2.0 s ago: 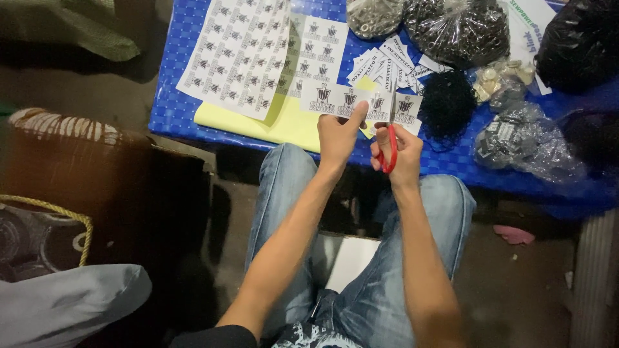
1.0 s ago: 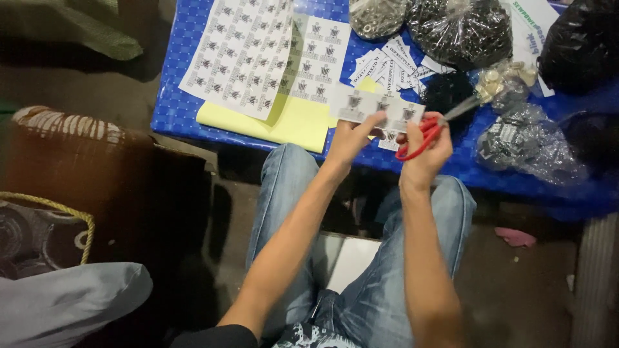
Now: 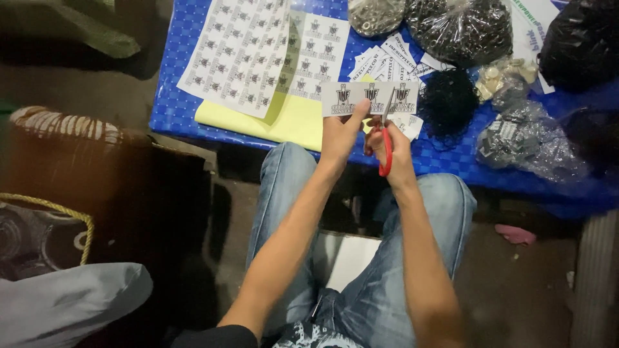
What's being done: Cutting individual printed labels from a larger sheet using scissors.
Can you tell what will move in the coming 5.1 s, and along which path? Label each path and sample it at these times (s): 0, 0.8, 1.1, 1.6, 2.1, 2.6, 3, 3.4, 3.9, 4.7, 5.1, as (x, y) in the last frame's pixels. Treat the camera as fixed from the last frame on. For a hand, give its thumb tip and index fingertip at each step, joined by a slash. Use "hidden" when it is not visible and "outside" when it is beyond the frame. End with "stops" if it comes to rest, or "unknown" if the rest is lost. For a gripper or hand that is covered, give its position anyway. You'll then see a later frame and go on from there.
red-handled scissors: (386, 133) (387, 133) (384, 133) (387, 131) (389, 130) (393, 132) (391, 131) (390, 131) (418, 123) (394, 134) (385, 141)
white printed label strip: (369, 99) (368, 98) (366, 97) (370, 99) (373, 102) (379, 105) (377, 105) (376, 105) (380, 109) (365, 89) (381, 99)
left hand: (370, 94)/(366, 97) (369, 97)/(367, 100) (366, 99)/(366, 101) (371, 102)/(367, 106) (374, 101)/(371, 107) (378, 103)/(373, 106) (378, 102)/(373, 107) (376, 103)/(371, 108) (391, 112)/(388, 119) (356, 95)/(367, 106) (371, 105)/(368, 126)
right hand: (372, 131)/(364, 129) (372, 131)/(366, 139) (368, 132)/(367, 133) (372, 126)/(367, 134) (373, 123)/(369, 136) (377, 121)/(374, 143) (372, 124)/(374, 143) (370, 126)/(375, 142) (393, 120)/(404, 115) (373, 132)/(374, 127) (356, 141)/(365, 149)

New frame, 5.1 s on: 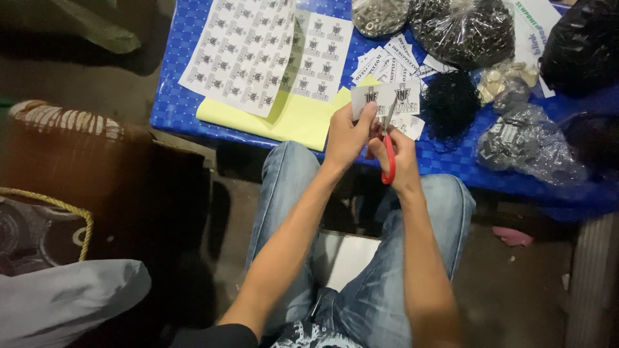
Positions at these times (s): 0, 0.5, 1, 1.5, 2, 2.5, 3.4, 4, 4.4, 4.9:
red-handled scissors: (388, 141) (391, 139) (387, 136) (388, 136) (390, 136) (392, 136) (411, 127) (417, 122) (442, 125) (436, 115)
white printed label strip: (385, 100) (387, 102) (383, 101) (386, 103) (388, 105) (391, 111) (383, 117) (385, 115) (392, 119) (381, 107)
left hand: (375, 105)/(371, 126) (374, 106)/(371, 127) (373, 106)/(371, 128) (375, 108)/(373, 128) (379, 111)/(375, 131) (381, 116)/(372, 134) (381, 120)/(382, 142) (387, 115)/(363, 96) (399, 130)/(393, 100) (376, 115)/(379, 104)
right hand: (359, 141)/(367, 149) (369, 135)/(371, 156) (366, 133)/(372, 159) (367, 132)/(374, 155) (368, 132)/(377, 158) (372, 128)/(379, 156) (389, 129)/(398, 118) (395, 125)/(403, 112) (416, 115)/(428, 108) (407, 131)/(423, 97)

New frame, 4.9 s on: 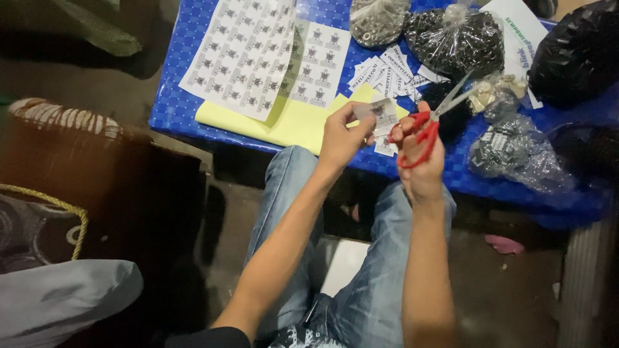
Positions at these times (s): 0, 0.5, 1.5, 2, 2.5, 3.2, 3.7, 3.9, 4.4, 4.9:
red-handled scissors: (429, 122) (429, 124) (413, 138) (441, 133) (437, 132) (385, 147) (391, 148) (392, 150) (445, 142) (387, 162)
white printed label strip: (377, 113) (379, 119) (384, 128) (395, 140) (396, 135) (372, 107) (380, 110) (380, 113) (405, 127) (387, 113)
left hand: (373, 120)/(375, 110) (398, 120)/(383, 139) (397, 121)/(392, 120) (395, 138)/(390, 123) (394, 138)/(394, 134) (382, 108)/(375, 106) (390, 113)/(385, 123) (383, 116)/(380, 138) (404, 125)/(392, 148) (388, 114)/(381, 138)
right hand: (402, 136)/(417, 105) (391, 124)/(417, 112) (381, 135)/(388, 132) (413, 122)/(427, 118) (409, 126)/(424, 117) (361, 149)/(370, 137) (366, 148)/(369, 147) (367, 149)/(373, 147) (410, 138)/(422, 125) (360, 164)/(365, 150)

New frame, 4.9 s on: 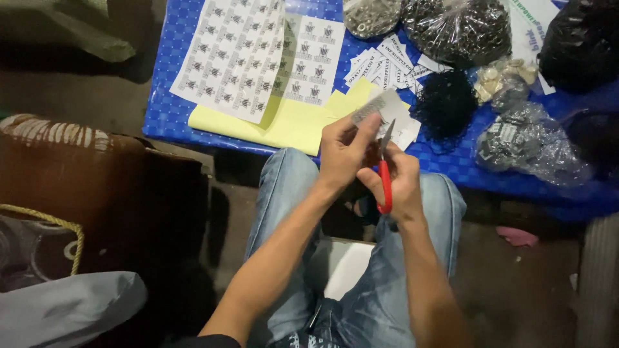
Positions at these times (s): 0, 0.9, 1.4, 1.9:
red-handled scissors: (384, 166) (391, 158) (393, 155) (398, 155)
left hand: (380, 116)/(374, 143) (386, 114)/(381, 139) (387, 113)/(382, 140) (387, 121)/(389, 135)
right hand: (354, 170)/(360, 154) (361, 153)/(364, 147) (372, 151)/(377, 166) (380, 156)/(384, 167)

